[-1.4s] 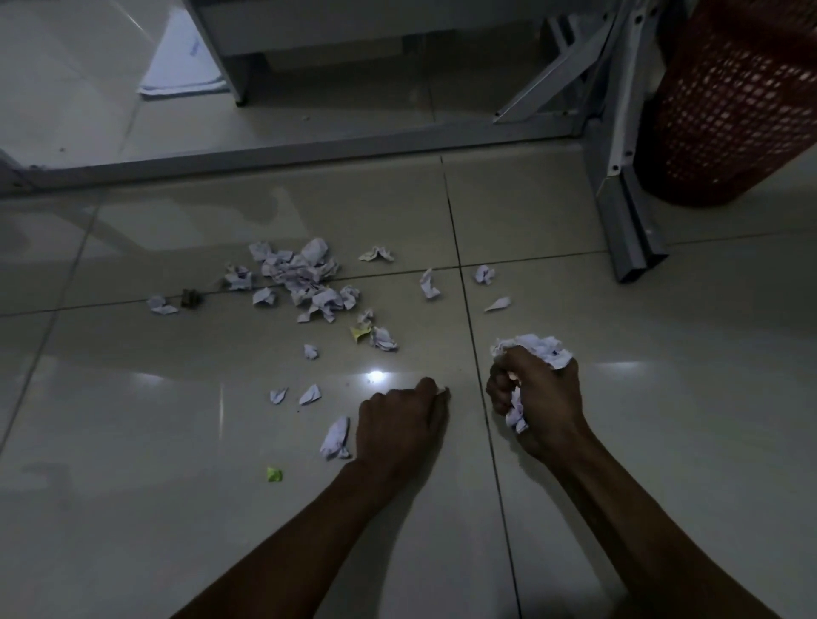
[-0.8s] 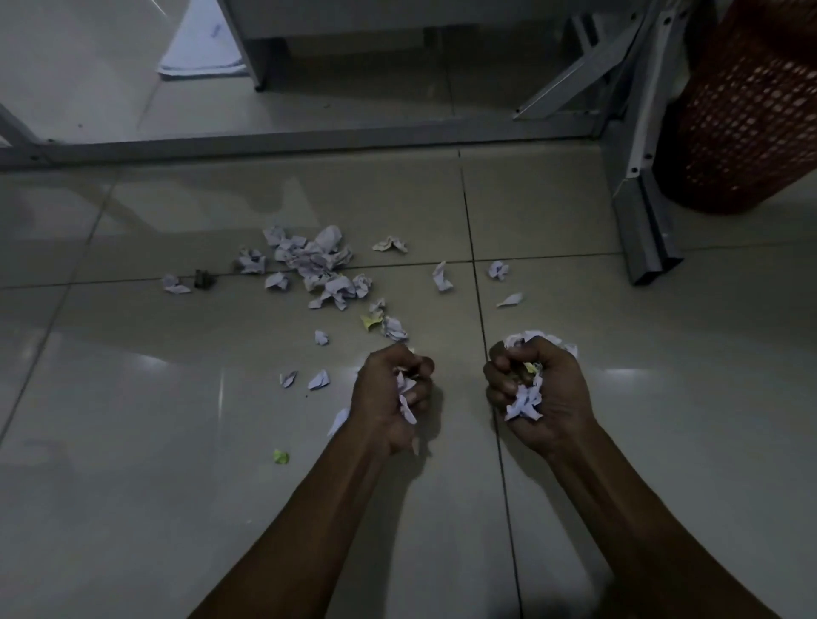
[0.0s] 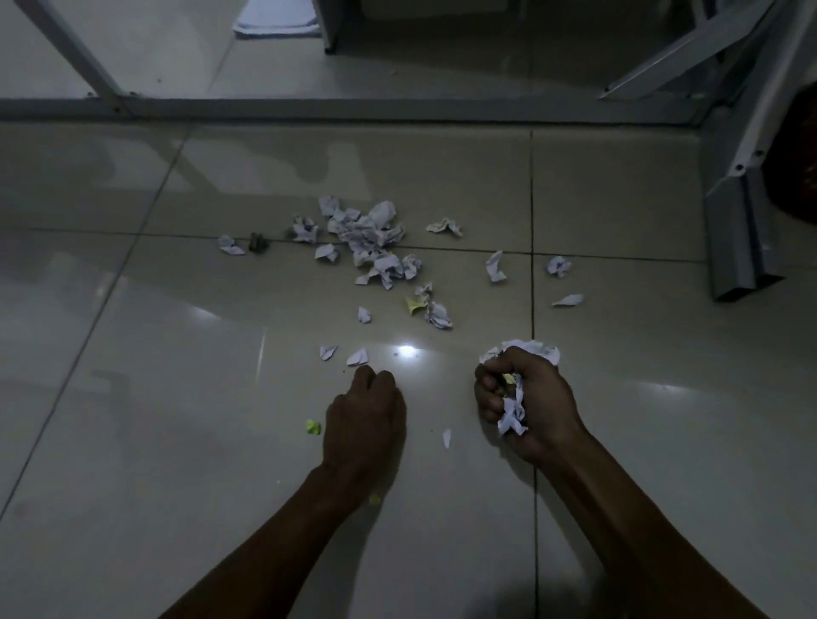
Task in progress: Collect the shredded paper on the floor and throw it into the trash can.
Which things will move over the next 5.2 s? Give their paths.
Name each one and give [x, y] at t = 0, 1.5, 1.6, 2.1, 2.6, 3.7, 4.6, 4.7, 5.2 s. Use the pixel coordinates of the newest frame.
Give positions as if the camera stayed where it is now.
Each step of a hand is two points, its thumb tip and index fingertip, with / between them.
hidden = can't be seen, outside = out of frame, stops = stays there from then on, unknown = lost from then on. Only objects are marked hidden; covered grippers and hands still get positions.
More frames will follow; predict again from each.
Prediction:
orange paper scrap: hidden hidden hidden hidden outside [544, 351] [478, 321] [474, 324] [447, 305]
thin white paper scrap: [568, 300] [568, 300] [568, 300] [568, 300] [568, 300] [568, 300] [484, 340] [484, 340] hidden
twisted white paper scrap: [495, 267] [495, 267] [495, 267] [495, 267] [495, 267] [495, 267] [495, 267] [495, 267] [457, 318]

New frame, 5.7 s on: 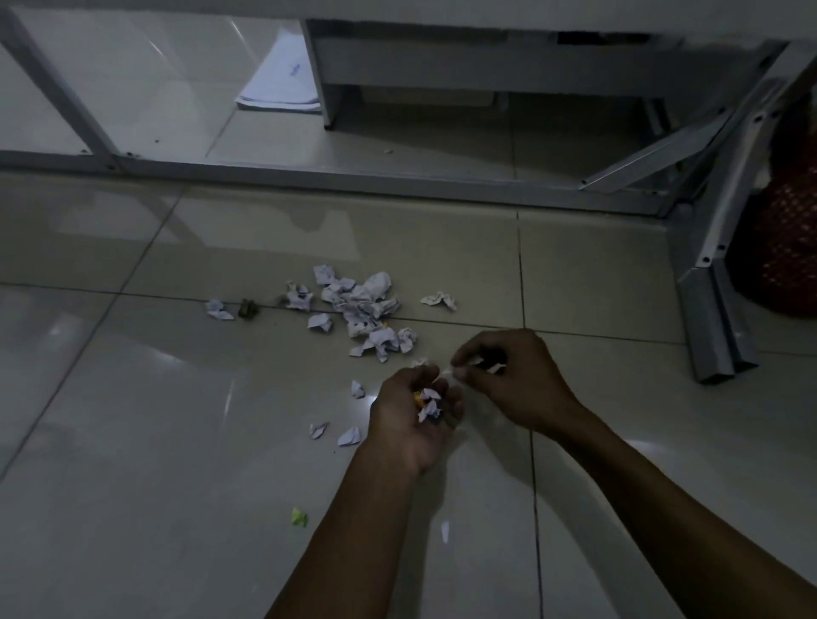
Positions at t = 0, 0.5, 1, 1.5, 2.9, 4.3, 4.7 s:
bunch of crumpled paper scraps: [368, 313] [368, 313] [368, 313] [336, 319] [501, 394] hidden hidden
left hand: [433, 371]/[448, 374] [375, 360]/[379, 367] [265, 400]/[265, 413] [232, 424]/[225, 440] [394, 356]/[377, 364] [448, 352]/[444, 378] [487, 385]/[474, 341]
right hand: [456, 370]/[453, 365] [399, 370]/[426, 282] [325, 397]/[354, 279] [301, 324]/[318, 309] [469, 350]/[471, 349] [433, 379]/[414, 368] [469, 352]/[438, 348]

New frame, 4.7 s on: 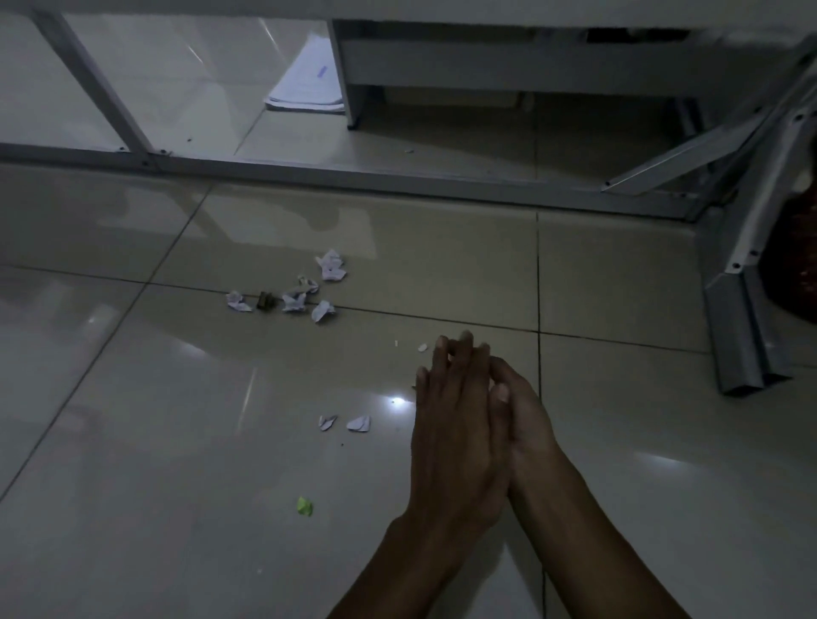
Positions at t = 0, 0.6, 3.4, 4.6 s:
bunch of crumpled paper scraps: hidden hidden [484, 411] [497, 443]
left hand: [495, 383]/[485, 339] [505, 360]/[479, 300] [448, 449]/[458, 424] [370, 471]/[373, 490]
right hand: [479, 350]/[448, 345] [492, 356]/[449, 347] [463, 368]/[482, 394] [496, 401]/[502, 418]

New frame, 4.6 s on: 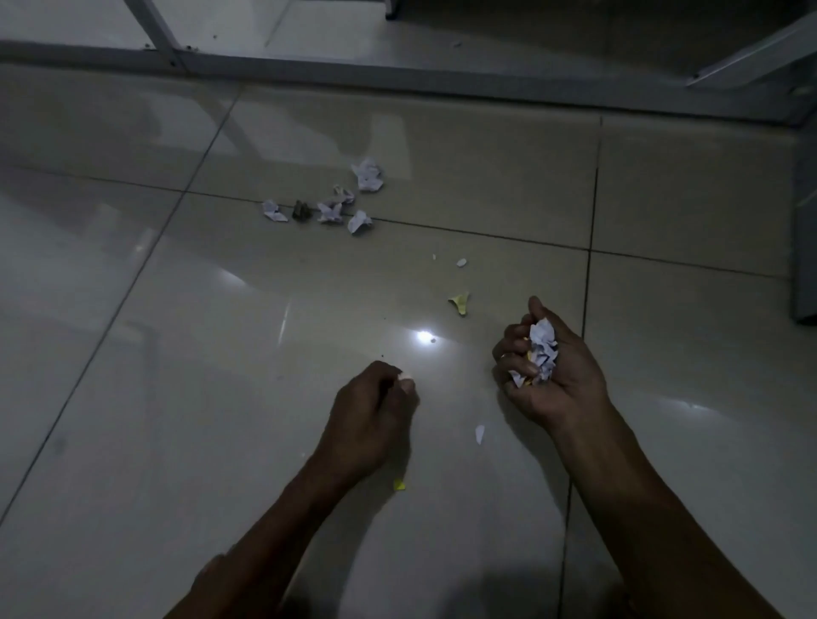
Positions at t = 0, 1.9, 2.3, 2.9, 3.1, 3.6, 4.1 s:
bunch of crumpled paper scraps: [539, 352] hidden hidden [539, 342] [541, 347] [552, 350] [594, 361]
green paper scrap: hidden hidden hidden [516, 362] [519, 366] [528, 371] [569, 379]

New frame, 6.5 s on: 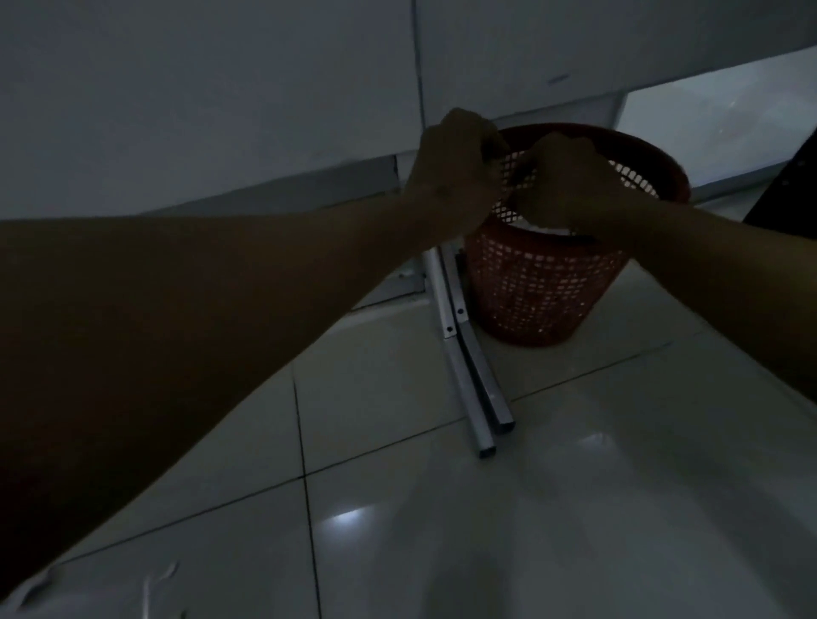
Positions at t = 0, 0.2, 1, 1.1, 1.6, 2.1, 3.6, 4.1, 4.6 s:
right hand: [501, 189]/[514, 184] [445, 224]/[449, 216] outside/[142, 587] outside/[156, 606] outside outside [93, 606]/[89, 601] outside outside

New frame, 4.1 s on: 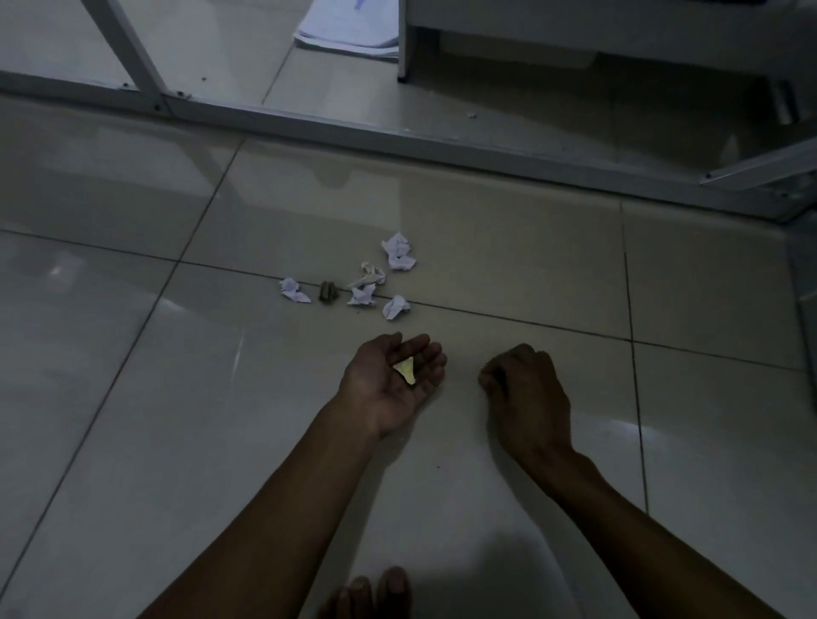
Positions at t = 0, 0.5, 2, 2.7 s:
pale yellow paper scrap: [405, 370] [372, 350] hidden hidden
cluster of white and dark paper scraps: [363, 290] [363, 290] [422, 315] hidden
left hand: [404, 341]/[431, 346] [375, 320]/[388, 322] [298, 271]/[274, 290] outside
right hand: [490, 378]/[484, 384] [390, 308]/[412, 275] [402, 300]/[425, 324] outside

